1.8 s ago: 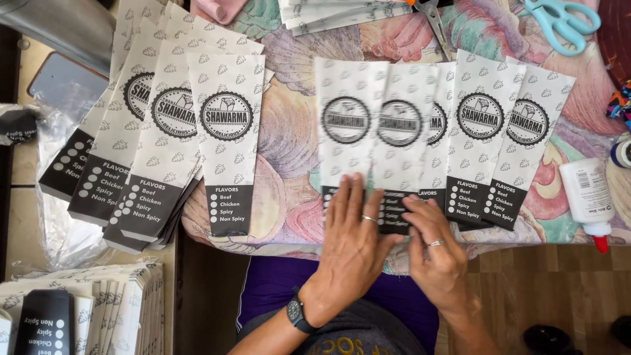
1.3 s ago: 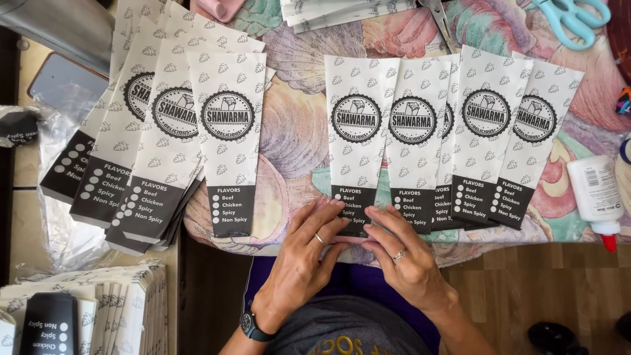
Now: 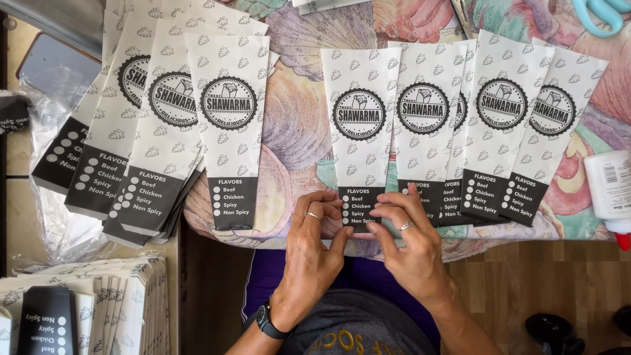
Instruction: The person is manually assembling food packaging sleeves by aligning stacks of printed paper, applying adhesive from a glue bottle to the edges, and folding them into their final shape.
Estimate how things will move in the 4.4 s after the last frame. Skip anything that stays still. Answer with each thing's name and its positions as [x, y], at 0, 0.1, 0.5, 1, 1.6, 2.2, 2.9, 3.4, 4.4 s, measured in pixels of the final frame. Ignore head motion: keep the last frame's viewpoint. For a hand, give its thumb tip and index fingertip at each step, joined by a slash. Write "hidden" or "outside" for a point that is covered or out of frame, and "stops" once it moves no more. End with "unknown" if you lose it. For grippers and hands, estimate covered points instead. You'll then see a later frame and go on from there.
shawarma paper sleeve: [360, 138] [358, 139] [360, 138] [361, 141] [379, 140] [409, 132] stops
shawarma paper sleeve: [230, 131] [230, 131] [230, 131] [230, 131] [310, 132] [350, 135] stops
left hand: [346, 228]/[337, 220] [341, 227]/[338, 217] [350, 226]/[343, 212] [336, 225]/[344, 211] [364, 206]/[336, 175] [342, 236]/[346, 217] [339, 229]/[338, 234] [338, 228]/[330, 218] [327, 222]/[335, 208]
right hand: [368, 223]/[371, 214] [376, 223]/[373, 214] [377, 224]/[374, 213] [381, 224]/[373, 212] [399, 227]/[387, 211] [364, 236]/[364, 220] [370, 231]/[368, 229] [361, 225]/[365, 218] [385, 221]/[377, 219]

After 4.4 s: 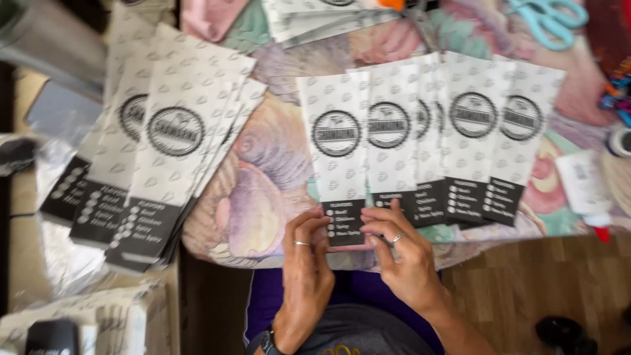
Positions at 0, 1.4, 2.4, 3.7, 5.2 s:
shawarma paper sleeve: [338, 158] [395, 164] [404, 171] hidden hidden
small stack of shawarma sleeves: [471, 138] [396, 157] [396, 162] [371, 163] [377, 159]
left hand: [320, 238]/[327, 224] [403, 178]/[365, 144] [399, 185]/[372, 153] [346, 174]/[322, 127] [314, 178]/[294, 141]
right hand: [375, 233]/[367, 232] [397, 177]/[432, 139] [394, 167]/[435, 127] [424, 229]/[484, 174] [465, 184]/[468, 171]

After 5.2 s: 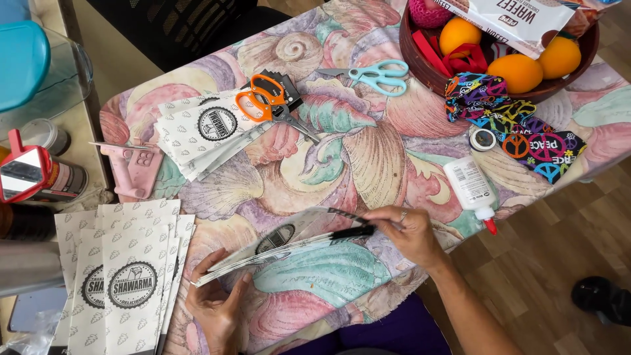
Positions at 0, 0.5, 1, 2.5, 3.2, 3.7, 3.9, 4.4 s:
small stack of shawarma sleeves: [286, 242] [288, 246] [288, 252] [289, 255] stops
right hand: [374, 224]/[369, 214] [381, 224]/[381, 207] [382, 227]/[374, 223] [372, 239]/[379, 217] [386, 224]/[384, 215] [387, 217]/[379, 203] [379, 223]/[371, 216] [380, 235]/[374, 215]

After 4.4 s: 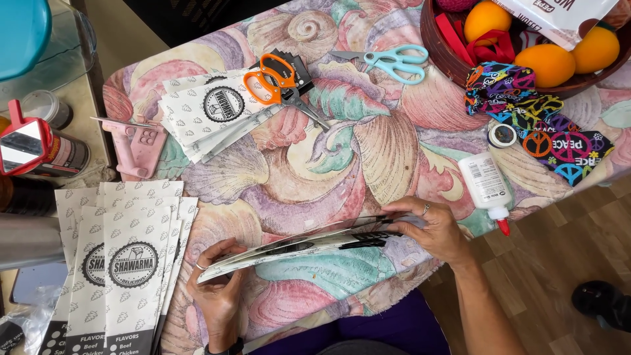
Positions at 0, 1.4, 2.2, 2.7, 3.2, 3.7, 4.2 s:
right hand: [388, 229]/[385, 208] [379, 231]/[374, 213] [382, 231]/[384, 222] [375, 236]/[376, 226] [382, 249]/[385, 219] [388, 224]/[385, 217] [377, 232]/[375, 219]

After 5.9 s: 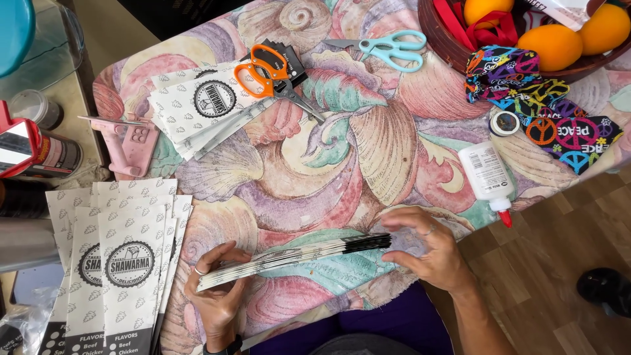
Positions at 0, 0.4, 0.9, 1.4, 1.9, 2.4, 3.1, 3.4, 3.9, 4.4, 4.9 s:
small stack of shawarma sleeves: [294, 255] [294, 255] [295, 255] [295, 255] [295, 254] [295, 256] [294, 254] [294, 253] [294, 245] [291, 264] [274, 302]
left hand: [251, 268]/[231, 243] [252, 271]/[233, 245] [251, 268]/[234, 245] [252, 269]/[236, 244] [252, 269]/[236, 244] [249, 269]/[236, 245] [254, 266]/[238, 245] [252, 264]/[238, 246] [258, 268]/[240, 246] [249, 280]/[235, 262] [388, 334]/[363, 304]
right hand: [380, 261]/[385, 222] [390, 245]/[390, 239] [394, 242]/[390, 238] [391, 248]/[394, 236] [391, 240]/[391, 238] [402, 250]/[397, 241] [403, 241]/[393, 216] [377, 255]/[380, 225] [368, 250]/[367, 216] [377, 252]/[376, 242] [383, 304]/[392, 279]

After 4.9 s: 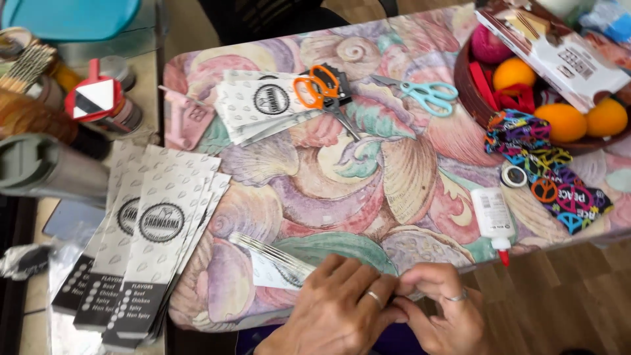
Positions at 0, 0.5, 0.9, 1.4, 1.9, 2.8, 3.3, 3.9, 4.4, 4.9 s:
small stack of shawarma sleeves: [306, 274] outside [354, 337] [340, 300] [365, 260] [326, 241] [256, 117] [283, 94] stops
orange-handled scissors: [326, 100] [326, 100] [326, 100] [326, 100] [326, 100] [326, 100] [326, 100] [363, 80] [325, 94] [317, 99]
large fanned pile of shawarma sleeves: [146, 240] [146, 240] [146, 240] [146, 240] [146, 240] [146, 240] [146, 240] [146, 240] [146, 240] [166, 225]
left hand: [412, 306]/[391, 282] [393, 344]/[385, 341] [366, 303]/[370, 297] [343, 281]/[341, 282] [312, 281]/[310, 237] [275, 250]/[269, 241] [214, 151]/[202, 142] [244, 117]/[232, 109] [234, 131]/[207, 120] [169, 242]/[132, 231]
right hand: [394, 302]/[408, 280] [376, 346]/[379, 341] [371, 309]/[383, 313] [403, 293]/[396, 260] [428, 235]/[432, 223] [392, 233]/[389, 225] [344, 126]/[351, 109] [373, 112]/[378, 94] [352, 128]/[357, 113] [363, 211]/[360, 201]

